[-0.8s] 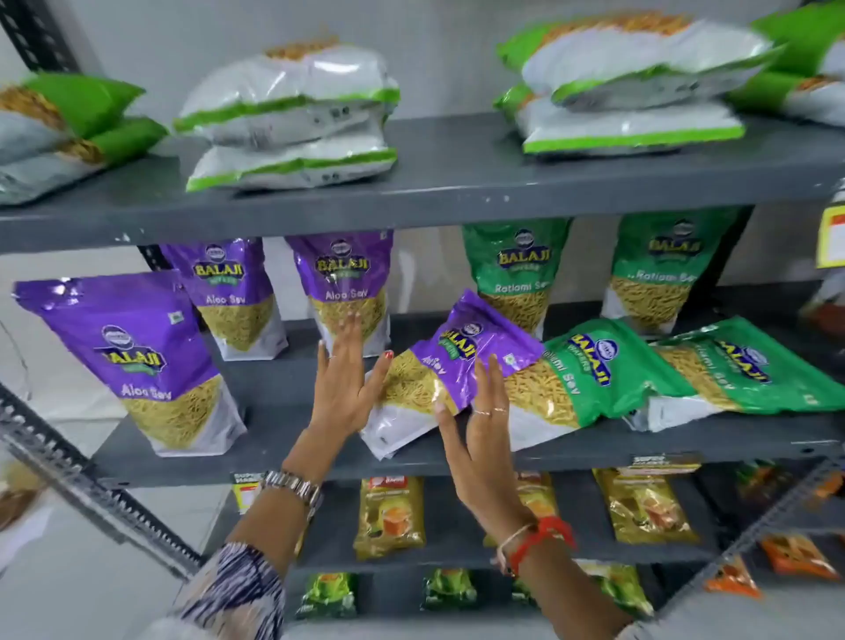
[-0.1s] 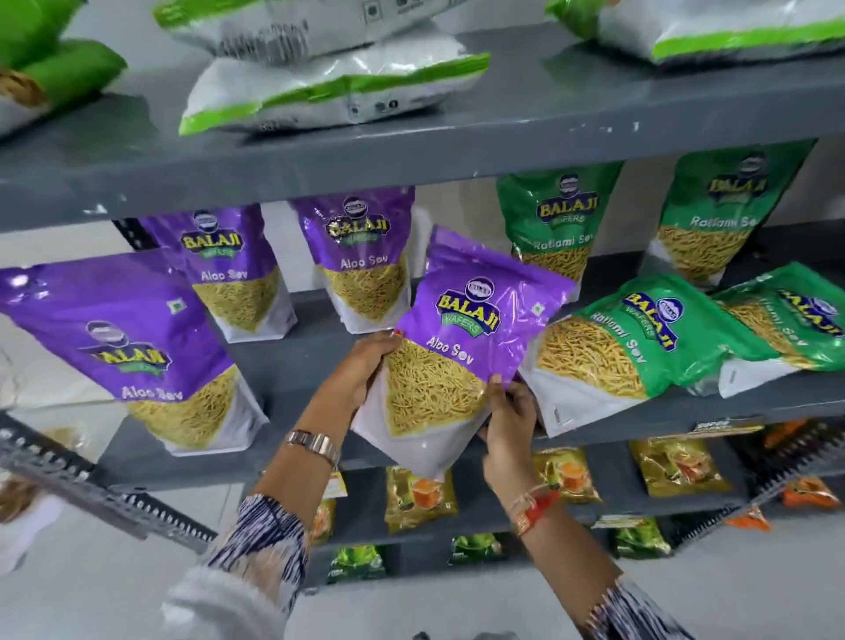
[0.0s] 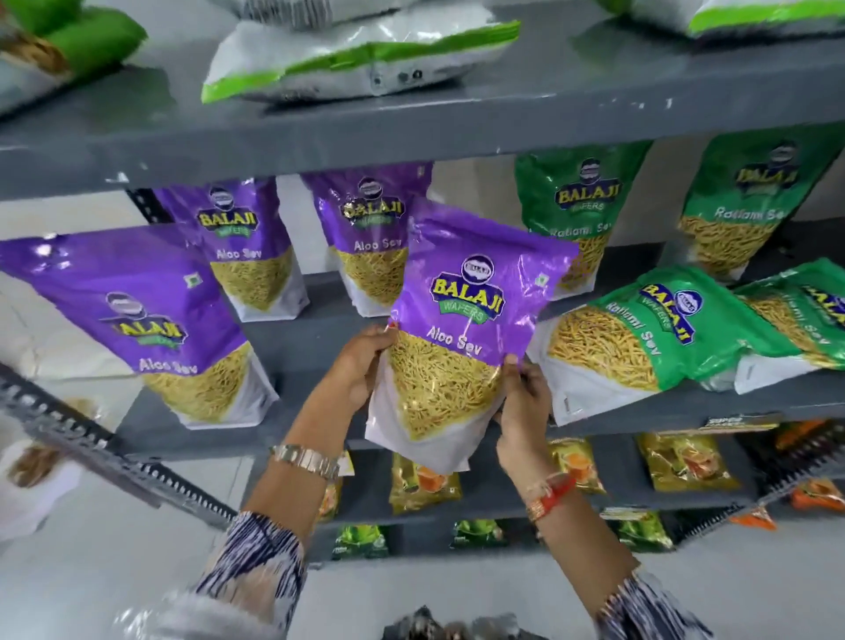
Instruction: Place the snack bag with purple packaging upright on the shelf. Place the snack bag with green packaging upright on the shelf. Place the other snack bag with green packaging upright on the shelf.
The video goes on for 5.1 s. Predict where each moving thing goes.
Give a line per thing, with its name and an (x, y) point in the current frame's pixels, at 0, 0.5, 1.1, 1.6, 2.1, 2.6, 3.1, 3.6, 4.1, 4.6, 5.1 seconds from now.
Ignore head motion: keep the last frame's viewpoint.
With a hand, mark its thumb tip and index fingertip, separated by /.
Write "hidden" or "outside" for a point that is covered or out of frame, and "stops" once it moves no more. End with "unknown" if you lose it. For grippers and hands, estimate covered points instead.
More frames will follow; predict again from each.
purple Aloo Sev snack bag: (453, 330) (399, 319) (362, 317) stops
green Ratlami Sev snack bag: (644, 340) (644, 340) (644, 340) (617, 341) (627, 334) (623, 315) (588, 284) (598, 281) stops
green Ratlami Sev snack bag: (792, 321) (792, 321) (792, 321) (792, 321) (792, 321) (792, 321) (792, 321) (741, 334) (735, 336) (803, 307) (796, 272)
left hand: (401, 335)/(406, 334) (336, 342)/(345, 346) (303, 334)/(283, 332) (602, 298)/(552, 286) (570, 327)/(578, 327) (539, 353)/(562, 345) (522, 315)/(530, 304) (735, 276)/(727, 270) (747, 305)/(740, 305) (762, 333)/(783, 330) (748, 296)/(766, 292)
right hand: (505, 358)/(503, 363) (469, 329)/(461, 340) (467, 316)/(472, 299) (631, 364)/(650, 378) (703, 357)/(689, 352) (711, 312)/(682, 305) (663, 280)/(652, 266) (815, 360)/(817, 368) (837, 367)/(811, 372) outside outside

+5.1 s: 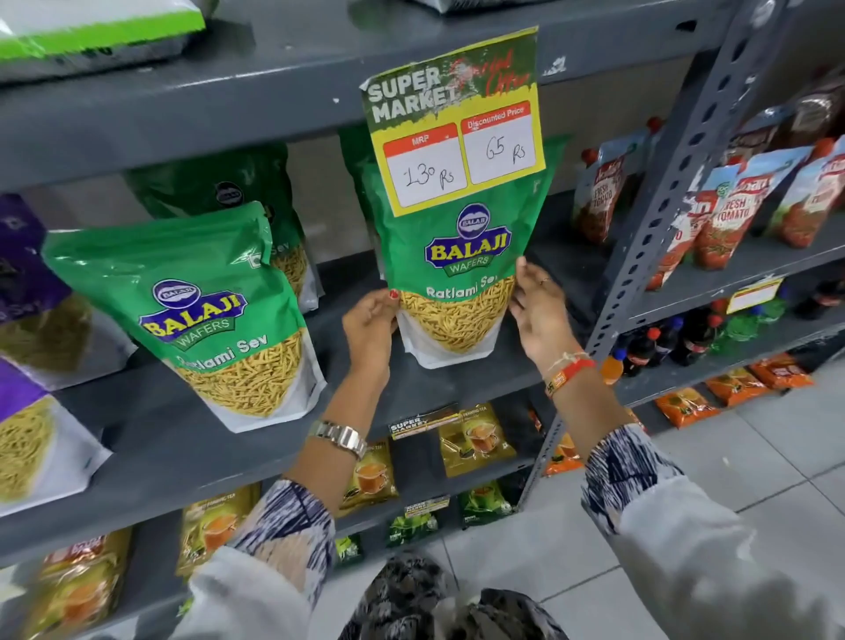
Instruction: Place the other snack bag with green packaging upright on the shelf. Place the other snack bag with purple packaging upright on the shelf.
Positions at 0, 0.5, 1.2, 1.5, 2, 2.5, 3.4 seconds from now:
purple Aloo Sev snack bag: (29, 433) (29, 433) (29, 433) (29, 433) (29, 433) (29, 433) outside
green Ratlami Sev snack bag: (205, 323) (205, 323) (205, 323) (205, 323) (231, 323) (250, 331) (240, 326)
green Ratlami Sev snack bag: (462, 264) (461, 264) (487, 271) stops
left hand: (395, 301)/(402, 297) (439, 320)/(423, 300) (448, 335)/(418, 308) (280, 403)/(268, 392) (206, 359)/(212, 349) (208, 363)/(223, 357) outside
right hand: (514, 264)/(509, 269) (481, 294)/(489, 277) (502, 313)/(534, 295) (373, 374)/(394, 353) (273, 337)/(292, 323) (319, 351)/(342, 335) outside/(22, 405)

